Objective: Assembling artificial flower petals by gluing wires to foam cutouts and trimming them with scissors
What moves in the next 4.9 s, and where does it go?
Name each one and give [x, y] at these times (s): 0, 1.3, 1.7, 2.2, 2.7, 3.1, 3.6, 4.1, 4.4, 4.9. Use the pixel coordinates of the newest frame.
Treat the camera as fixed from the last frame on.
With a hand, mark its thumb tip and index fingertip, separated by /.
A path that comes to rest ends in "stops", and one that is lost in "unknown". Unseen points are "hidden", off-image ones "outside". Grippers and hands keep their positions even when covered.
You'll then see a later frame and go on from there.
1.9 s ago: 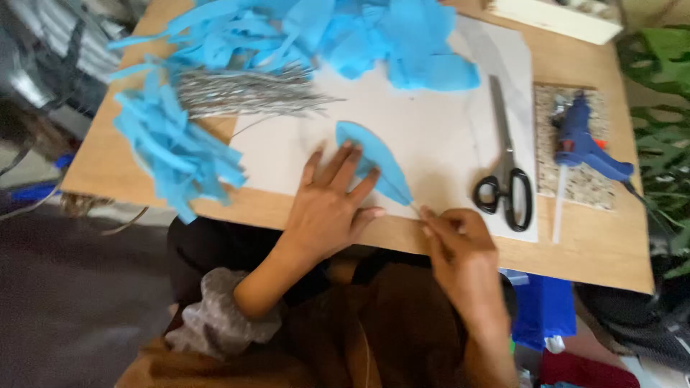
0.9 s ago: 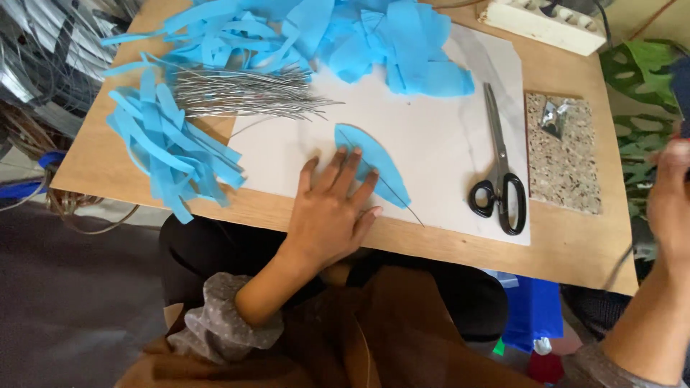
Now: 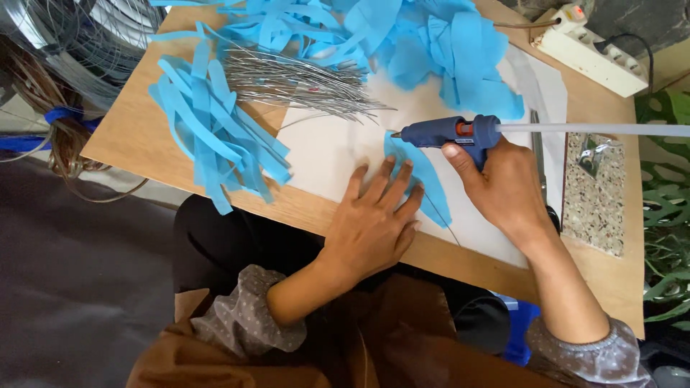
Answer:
blue hot glue gun: [458, 133] [452, 138] [458, 138] [457, 148] [459, 150] [459, 153] [469, 167] [472, 167] [471, 168] [478, 176]
right hand: [448, 143]/[477, 160] [447, 154]/[481, 172] [451, 149]/[484, 164] [452, 164]/[488, 182] [454, 164]/[488, 180] [448, 163]/[482, 180] [464, 182]/[501, 204] [465, 182]/[501, 204] [466, 184]/[502, 203] [472, 192]/[513, 211]

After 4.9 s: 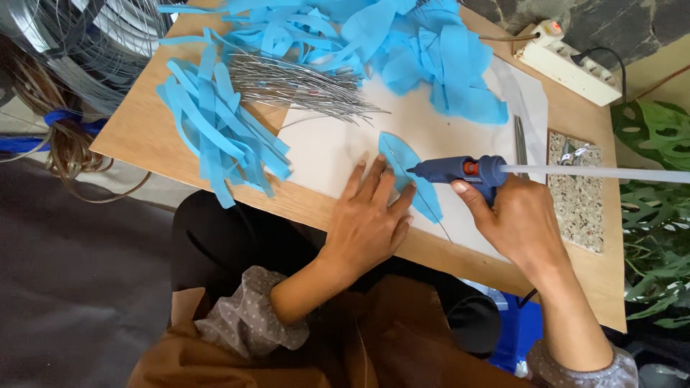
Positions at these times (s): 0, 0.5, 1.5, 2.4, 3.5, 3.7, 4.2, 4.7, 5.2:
blue hot glue gun: [466, 170] [464, 175] [476, 181] [473, 184] [473, 184] [473, 184] [473, 185] [474, 205] [536, 237]
left hand: [411, 216]/[414, 186] [411, 217]/[414, 187] [415, 223]/[422, 197] [413, 224]/[419, 198] [411, 221]/[419, 192] [413, 221]/[420, 193] [412, 224]/[421, 193] [422, 245]/[423, 196] [425, 246]/[423, 197]
right hand: [461, 188]/[499, 205] [459, 192]/[495, 209] [469, 197]/[505, 216] [465, 198]/[503, 218] [467, 199]/[482, 186] [468, 198]/[482, 184] [467, 199]/[482, 183] [483, 229]/[477, 193] [562, 255]/[563, 227]

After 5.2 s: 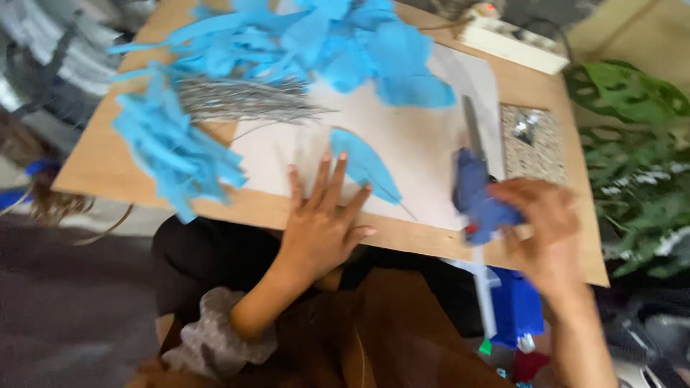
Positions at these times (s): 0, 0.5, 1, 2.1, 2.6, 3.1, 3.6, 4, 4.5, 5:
blue hot glue gun: [477, 205] [545, 150] [538, 147] stops
narrow blue foam strip: hidden hidden hidden [155, 158] [311, 223] [356, 218] [364, 148] [351, 147] stops
left hand: [379, 231]/[370, 186] [383, 235]/[381, 185] [314, 250]/[316, 235] [122, 211]/[112, 180] [294, 212]/[292, 216] [341, 204]/[340, 213] [312, 158]/[321, 148] [303, 157]/[315, 122] [307, 161]/[324, 119] [315, 159]/[334, 122]
right hand: [508, 219]/[501, 192] [556, 177]/[563, 149] [532, 149]/[537, 136] [177, 165]/[172, 152] [286, 238]/[310, 226] [359, 225]/[357, 221] [368, 148]/[362, 148] [360, 149]/[352, 148] stops

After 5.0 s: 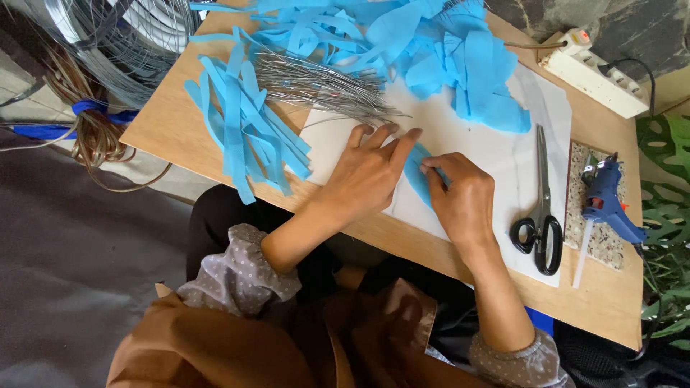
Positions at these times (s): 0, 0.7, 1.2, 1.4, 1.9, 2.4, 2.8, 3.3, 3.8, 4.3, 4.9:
blue hot glue gun: [604, 196] [604, 196] [604, 196] [604, 196] [604, 196] [604, 196] [604, 196] [604, 196] [604, 196] [605, 196] [588, 253]
narrow blue foam strip: [426, 164] [434, 174] [434, 175] [433, 176] [437, 183] [436, 183] [441, 189] [440, 195] [440, 188] [438, 173] [433, 171]
left hand: [383, 167]/[416, 134] [400, 177]/[417, 161] [402, 184]/[422, 174] [405, 188]/[423, 177] [415, 200]/[430, 177] [420, 188]/[426, 164] [414, 178]/[430, 161] [423, 200]/[428, 196] [445, 190]/[430, 189] [446, 179]/[424, 181] [441, 174]/[419, 175]
right hand: [428, 164]/[423, 163] [456, 188]/[435, 183] [460, 196]/[433, 189] [461, 199]/[432, 191] [463, 205]/[435, 194] [459, 207]/[435, 196] [456, 204]/[443, 192] [453, 209]/[445, 204] [585, 206]/[589, 189] [603, 215]/[628, 198] [568, 262]/[571, 250]

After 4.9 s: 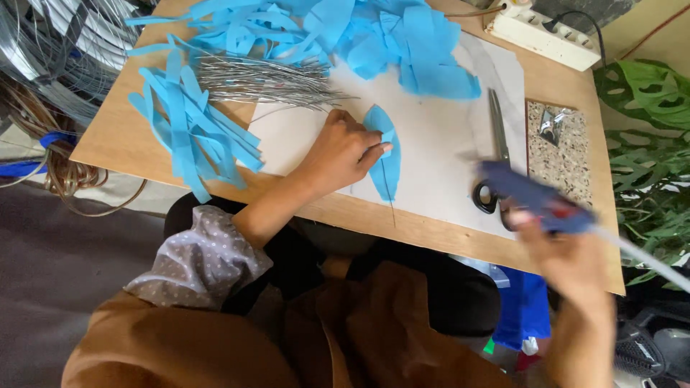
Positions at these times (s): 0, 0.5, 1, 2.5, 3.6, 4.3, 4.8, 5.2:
blue hot glue gun: [539, 202] [447, 181] [445, 179] [448, 189] [454, 199] [454, 199] [458, 205] [456, 208]
left hand: [388, 147]/[370, 153] [382, 151]/[383, 151] [382, 152]/[382, 152] [383, 159]/[376, 164] [381, 159]/[374, 166] [381, 159]/[374, 166] [387, 159]/[368, 170] [388, 160]/[367, 171]
right hand: [520, 213]/[523, 201] [433, 194]/[451, 214] [428, 191]/[459, 216] [433, 203]/[455, 218] [437, 209]/[470, 238] [441, 220]/[480, 253] [445, 225]/[472, 236] [443, 227]/[478, 246]

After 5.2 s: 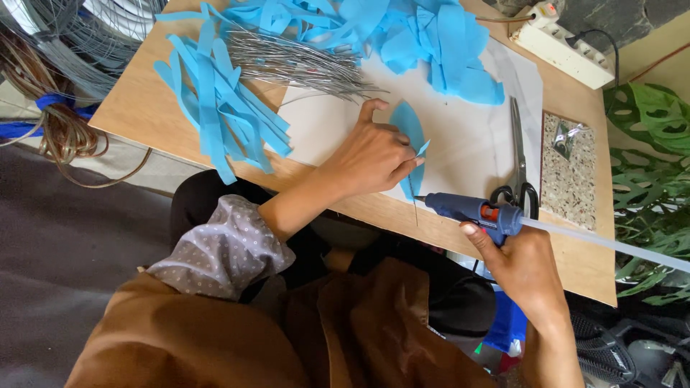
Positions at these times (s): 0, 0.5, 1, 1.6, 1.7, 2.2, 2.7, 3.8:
blue hot glue gun: [482, 212] [484, 215] [480, 216] [563, 243] [623, 209] [579, 161] stops
thin metal wire: [411, 180] [411, 181] [410, 180] [414, 178] [415, 177] [418, 176] [414, 181] [414, 207]
narrow blue foam strip: [419, 151] [419, 150] [419, 150] [418, 150] [421, 150] [424, 150] [426, 158] [412, 167]
left hand: [421, 159]/[396, 168] [420, 158]/[397, 166] [420, 159]/[397, 166] [421, 159]/[403, 160] [423, 158]/[403, 161] [429, 159]/[410, 157] [417, 160]/[407, 161] [383, 170]/[404, 170]
right hand: [468, 231]/[500, 252] [469, 231]/[488, 226] [468, 234]/[481, 224] [561, 258]/[566, 238] [613, 218]/[628, 211] [585, 190]/[599, 162] [428, 166]/[431, 145] [420, 198]/[413, 199]

